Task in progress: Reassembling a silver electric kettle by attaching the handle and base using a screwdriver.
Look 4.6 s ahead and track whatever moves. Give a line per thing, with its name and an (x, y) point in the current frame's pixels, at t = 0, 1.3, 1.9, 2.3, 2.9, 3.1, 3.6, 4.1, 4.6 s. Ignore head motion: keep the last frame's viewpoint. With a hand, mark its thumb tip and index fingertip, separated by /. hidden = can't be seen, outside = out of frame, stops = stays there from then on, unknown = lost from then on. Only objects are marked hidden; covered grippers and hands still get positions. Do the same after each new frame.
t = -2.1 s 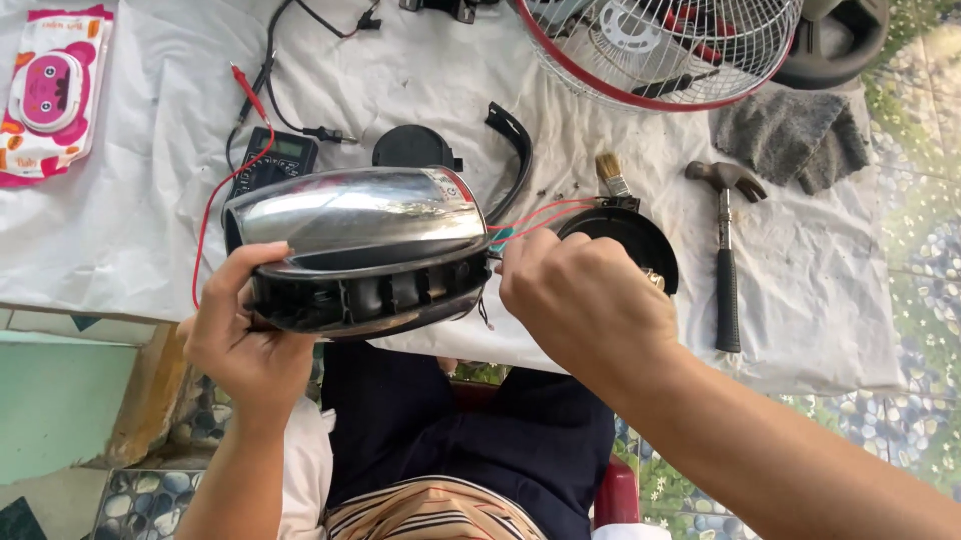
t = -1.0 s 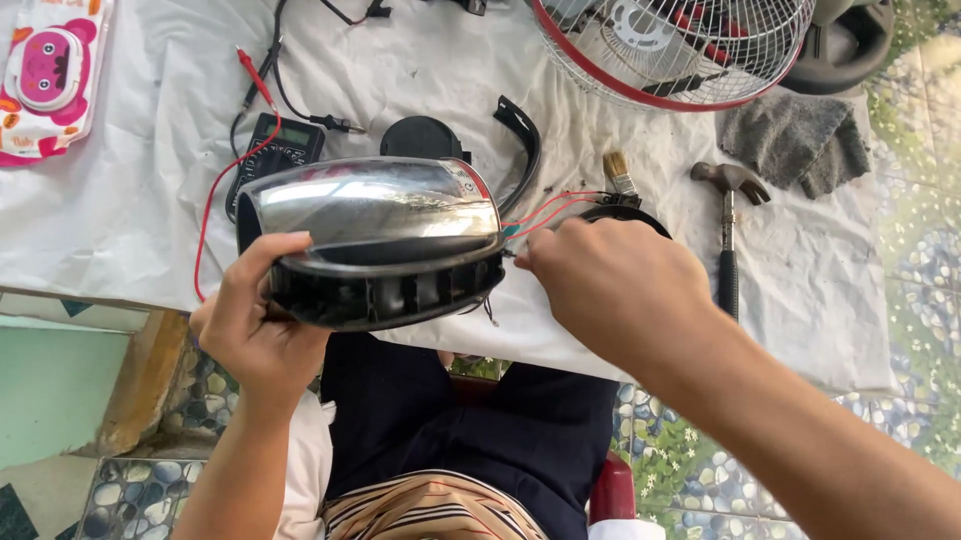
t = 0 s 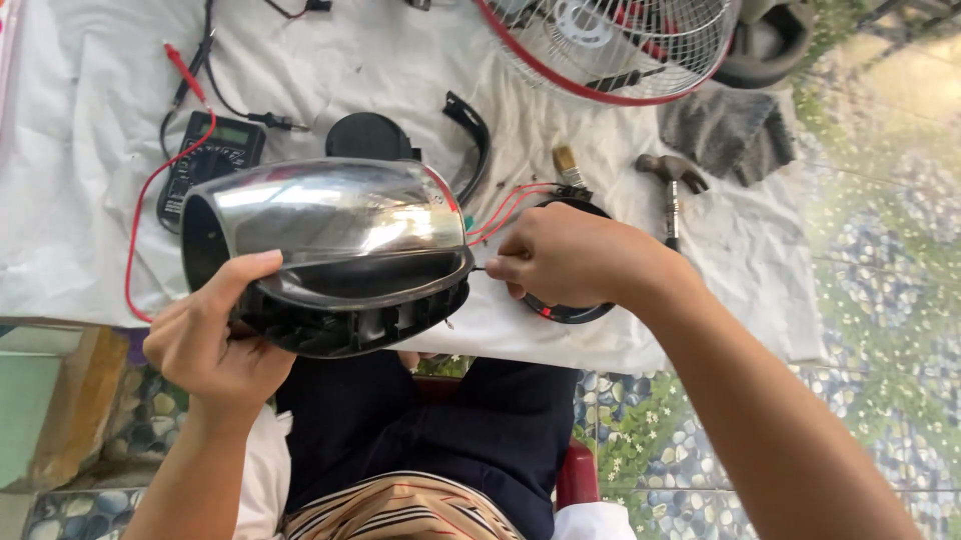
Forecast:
silver electric kettle with black handle: (327, 247) (331, 241) (325, 235) (329, 223) (336, 228) stops
screwdriver with clear handle: (483, 270) (495, 265) (477, 248) (485, 250) (477, 247) (478, 243) (473, 253) stops
left hand: (308, 281)/(267, 248) (309, 274)/(270, 241) (273, 264)/(224, 232) (280, 262)/(234, 220) (285, 261)/(241, 217) (289, 263)/(240, 219) (306, 258)/(243, 204) (280, 246)/(231, 203) (291, 251)/(237, 206)
right hand: (497, 262)/(531, 292) (509, 279)/(533, 265) (511, 257)/(519, 254) (518, 256)/(526, 239) (537, 240)/(546, 253) (513, 247)/(522, 263) (529, 250)/(527, 233) (534, 243)/(541, 251) (515, 265)/(521, 277)

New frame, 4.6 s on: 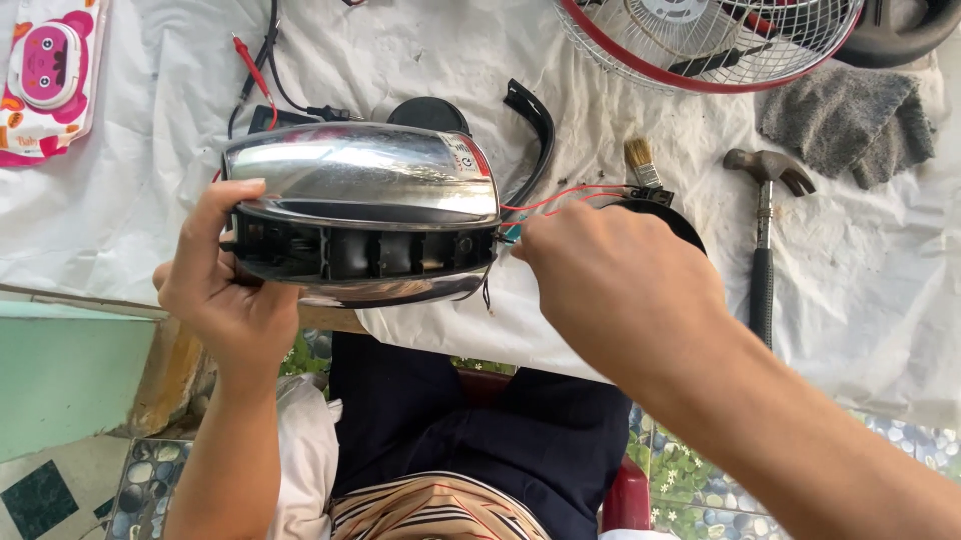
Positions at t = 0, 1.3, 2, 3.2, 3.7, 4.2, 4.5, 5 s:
silver electric kettle with black handle: (362, 213) (360, 209) (363, 214) (306, 218) (273, 198) (305, 201) (297, 201) (333, 244)
screwdriver with clear handle: (509, 241) (510, 231) (522, 241) (785, 326) (541, 312) (569, 288) (537, 267) (627, 264)
left hand: (314, 235)/(259, 187) (316, 234)/(274, 192) (342, 234)/(286, 182) (370, 298)/(326, 223) (344, 242)/(258, 160) (389, 233)/(358, 154) (370, 223)/(325, 146) (403, 318)/(384, 229)
right hand: (555, 263)/(562, 275) (593, 182)/(609, 216) (596, 230)/(604, 248) (762, 338)/(740, 307) (529, 328)/(536, 296) (549, 296)/(550, 270) (523, 276)/(527, 254) (590, 270)/(594, 268)

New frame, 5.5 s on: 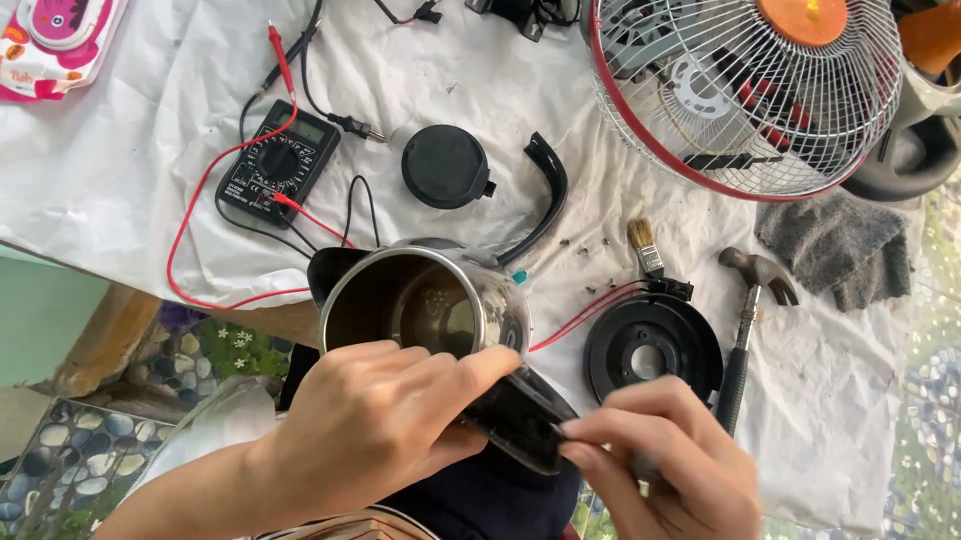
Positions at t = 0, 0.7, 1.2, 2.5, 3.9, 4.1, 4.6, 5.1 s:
silver electric kettle with black handle: (428, 322) (419, 295) (415, 303) (399, 304) (407, 307) stops
screwdriver with clear handle: (646, 467) (505, 376) (467, 399) (535, 377) (619, 472) (621, 472) (621, 462) (625, 459)
left hand: (481, 424)/(512, 354) (443, 387)/(465, 302) (457, 406)/(474, 319) (466, 400)/(481, 324) (468, 404)/(489, 333) stops
right hand: (569, 449)/(581, 436) (511, 382)/(501, 369) (523, 390)/(511, 379) (510, 398)/(519, 362) (614, 489)/(630, 460) (616, 488)/(633, 460) (631, 466)/(632, 443) (630, 474)/(647, 447)

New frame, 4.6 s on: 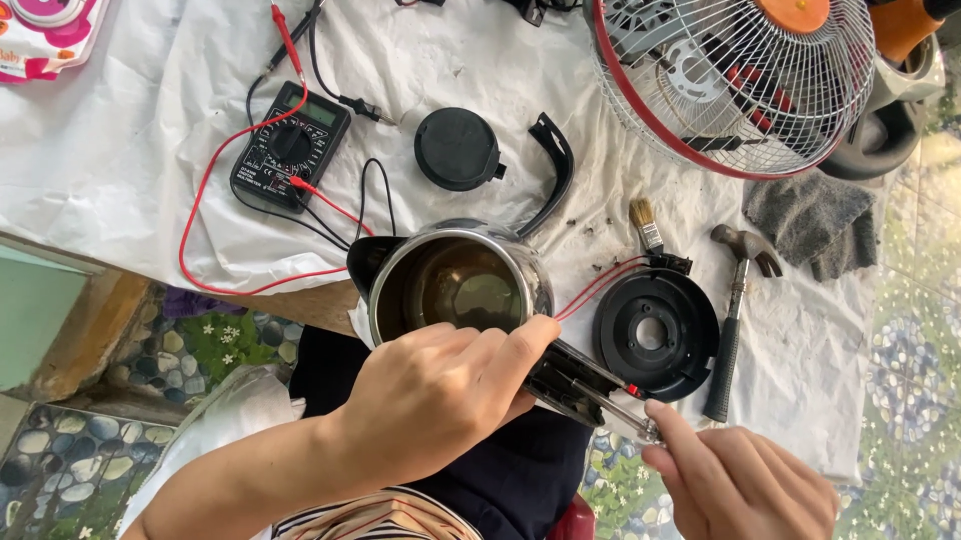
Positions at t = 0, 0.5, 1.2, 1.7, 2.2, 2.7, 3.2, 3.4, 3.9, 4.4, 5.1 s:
right hand: (658, 433)/(658, 412) (661, 440)/(675, 414) (662, 444)/(691, 424) (663, 443)/(689, 425) (653, 469)/(674, 445) (666, 453)/(668, 426) (651, 460)/(683, 429) (648, 449)/(668, 430) (634, 461)/(670, 428) (636, 451)/(667, 442) (645, 450)/(660, 433)

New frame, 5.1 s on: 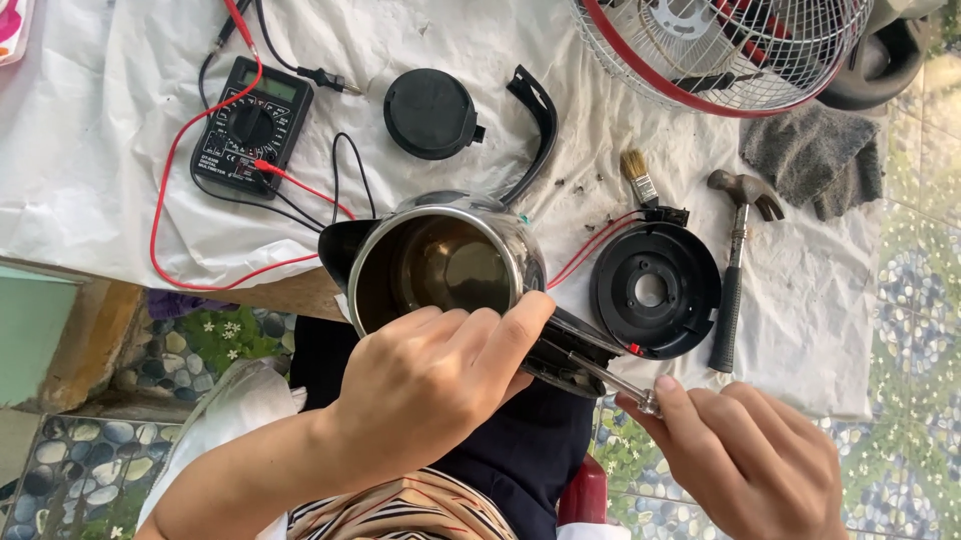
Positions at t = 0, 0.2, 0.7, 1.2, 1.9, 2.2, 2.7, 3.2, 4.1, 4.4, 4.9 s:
silver electric kettle with black handle: (443, 276) (446, 275) (448, 277) (444, 274) (450, 278) (452, 277) (453, 277) (454, 278) (457, 278) (469, 283) (477, 283)
screwdriver with clear handle: (649, 402) (645, 402) (647, 402) (652, 405) (654, 404) (655, 412) (652, 403) (641, 409) (654, 397) (666, 394) (657, 384)
left hand: (511, 355)/(540, 288) (517, 344)/(541, 285) (517, 345)/(543, 288) (510, 357)/(539, 288) (522, 338)/(545, 293) (524, 337)/(545, 293) (521, 329)/(550, 288) (526, 350)/(549, 289) (527, 350)/(554, 288) (531, 350)/(562, 286) (538, 351)/(572, 286)
right hand: (646, 408)/(661, 390) (647, 412)/(654, 393) (651, 410)/(661, 397) (658, 417)/(665, 400) (656, 411)/(668, 397) (680, 414)/(673, 418) (647, 419)/(664, 401) (646, 416)/(659, 396) (630, 410)/(653, 408) (630, 399)/(651, 401) (642, 393)/(642, 396)

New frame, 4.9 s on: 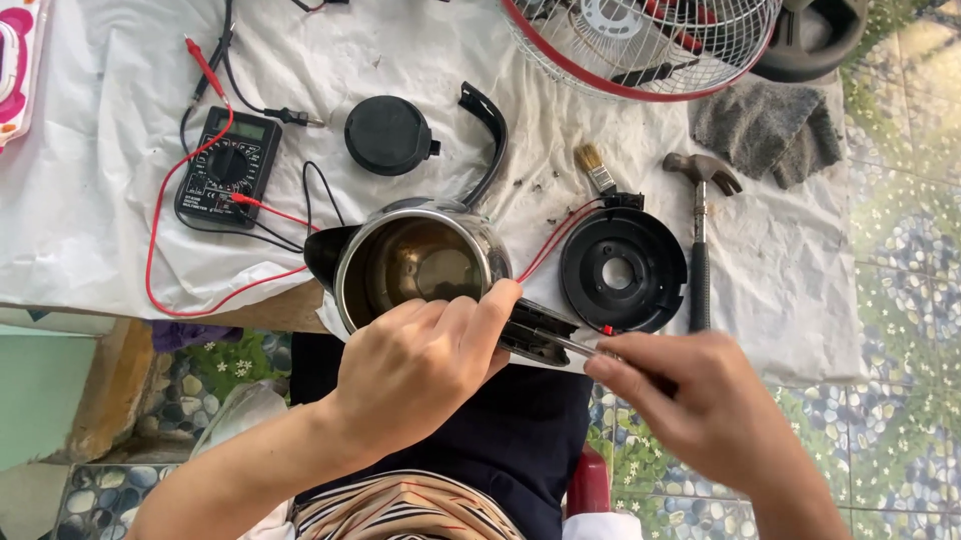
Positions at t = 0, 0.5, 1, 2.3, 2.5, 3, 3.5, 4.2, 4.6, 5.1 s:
screwdriver with clear handle: (610, 357) (602, 359) (595, 356) (604, 379) (607, 383) (604, 381) (607, 385) (604, 373) (603, 368) (650, 401)
right hand: (595, 367)/(598, 370) (585, 356)/(617, 365) (580, 359)/(608, 347) (591, 375)/(614, 368) (588, 379)/(612, 371) (586, 396)/(611, 368) (594, 387)/(611, 369) (598, 374)/(604, 384) (590, 372)/(628, 393) (637, 407)/(672, 448)

